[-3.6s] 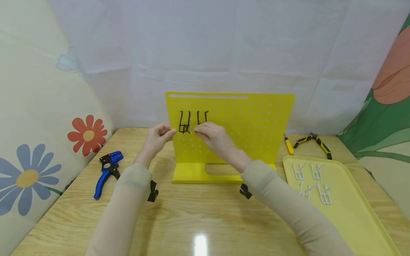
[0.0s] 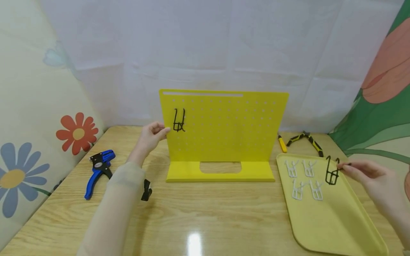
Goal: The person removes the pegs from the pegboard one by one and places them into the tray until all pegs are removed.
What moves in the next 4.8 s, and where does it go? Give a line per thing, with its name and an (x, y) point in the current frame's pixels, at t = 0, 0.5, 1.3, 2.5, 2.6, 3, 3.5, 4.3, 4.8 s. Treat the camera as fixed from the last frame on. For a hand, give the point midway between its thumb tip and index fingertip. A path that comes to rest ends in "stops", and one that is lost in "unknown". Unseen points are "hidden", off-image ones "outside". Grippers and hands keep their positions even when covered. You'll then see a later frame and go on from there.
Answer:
black wire peg hook: (332, 171) (335, 184) (336, 197) stops
right hand: (325, 165) (325, 174) (323, 187) (304, 145) (294, 143) (253, 133) (209, 129) (169, 132) (165, 131)

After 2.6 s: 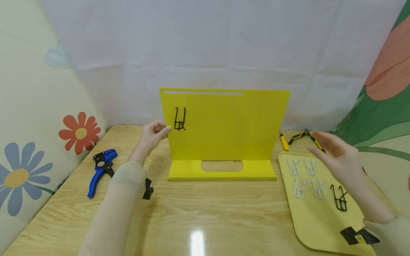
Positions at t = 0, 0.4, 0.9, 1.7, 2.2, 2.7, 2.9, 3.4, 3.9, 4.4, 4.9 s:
black wire peg hook: (180, 119) (180, 119) (180, 119) (180, 119) (180, 120) (177, 121) (180, 122) (202, 123) (248, 137) (294, 160) (323, 192)
right hand: (295, 141) (254, 131) (210, 128) (170, 131) (166, 130) (160, 132) (162, 131) (186, 130) (238, 140) (291, 157) (317, 184)

